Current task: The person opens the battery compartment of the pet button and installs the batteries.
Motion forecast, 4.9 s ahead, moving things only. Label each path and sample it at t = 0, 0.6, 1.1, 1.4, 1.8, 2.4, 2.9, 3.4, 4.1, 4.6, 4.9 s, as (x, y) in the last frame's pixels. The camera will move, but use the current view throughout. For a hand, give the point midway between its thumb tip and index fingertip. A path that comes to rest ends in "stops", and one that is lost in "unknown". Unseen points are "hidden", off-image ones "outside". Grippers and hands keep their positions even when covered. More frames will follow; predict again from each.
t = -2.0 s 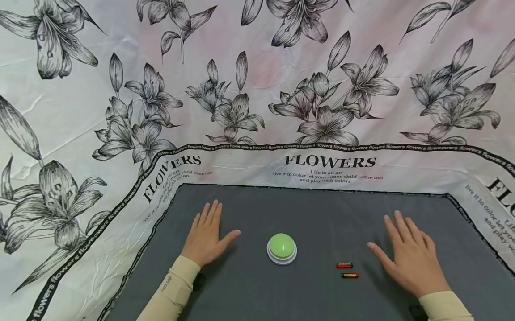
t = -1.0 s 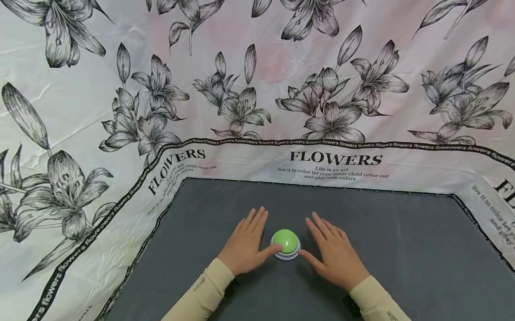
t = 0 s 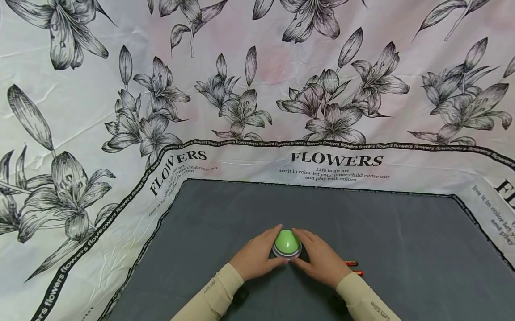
green and white pet button: (286, 244) (287, 245) (287, 245) (287, 243) (287, 243) (287, 242) (286, 246) (286, 251) (287, 259) stops
white battery cover: hidden hidden hidden hidden hidden hidden (286, 242) (286, 246) (287, 252) stops
right hand: (295, 243) (296, 245) (296, 243) (296, 241) (297, 239) (300, 235) (299, 237) (297, 240) (298, 248) (298, 254) (300, 256)

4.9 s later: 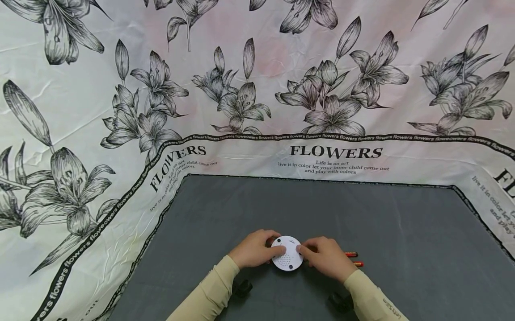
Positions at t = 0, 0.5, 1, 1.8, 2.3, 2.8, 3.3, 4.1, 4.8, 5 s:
right hand: (300, 249) (304, 255) (304, 256) (304, 240) (300, 239) (298, 249) (295, 250) (291, 256) stops

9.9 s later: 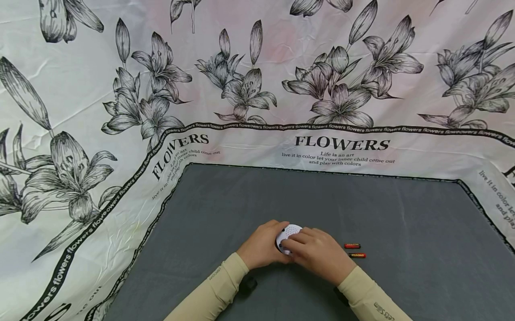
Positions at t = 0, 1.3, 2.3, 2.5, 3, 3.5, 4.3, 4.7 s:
white battery cover: (286, 245) (335, 240) (389, 254) stops
red and black battery: (352, 246) (352, 246) (352, 246) (352, 246) (352, 246) (350, 244) (340, 242) (317, 242)
right hand: (291, 249) (339, 243) (392, 259) (393, 262) (375, 253) (350, 244) (342, 245) (319, 243)

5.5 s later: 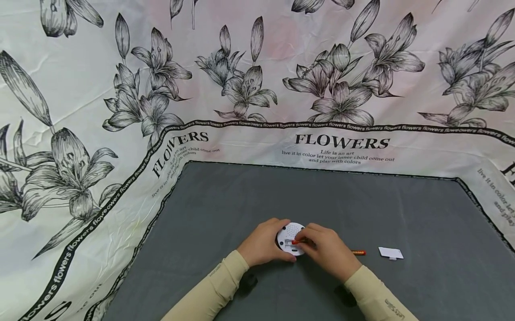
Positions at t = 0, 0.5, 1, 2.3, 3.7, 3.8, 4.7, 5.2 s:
red and black battery: (358, 253) (358, 253) (358, 253) (358, 253) (358, 253) (358, 253) (318, 235) (296, 238)
right hand: (299, 243) (298, 244) (298, 242) (305, 241) (345, 240) (353, 250) (316, 236) (294, 239)

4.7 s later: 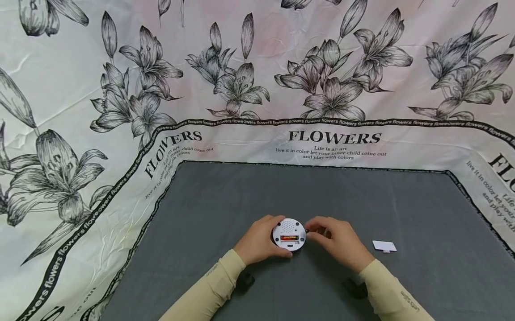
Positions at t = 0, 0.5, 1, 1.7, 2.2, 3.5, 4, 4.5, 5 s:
red and black battery: (311, 231) (290, 234) (286, 238) (283, 239) (286, 240) (294, 239) stops
right hand: (310, 232) (288, 236) (286, 242) (285, 243) (286, 244) (289, 240) (289, 239) (331, 217) (391, 229)

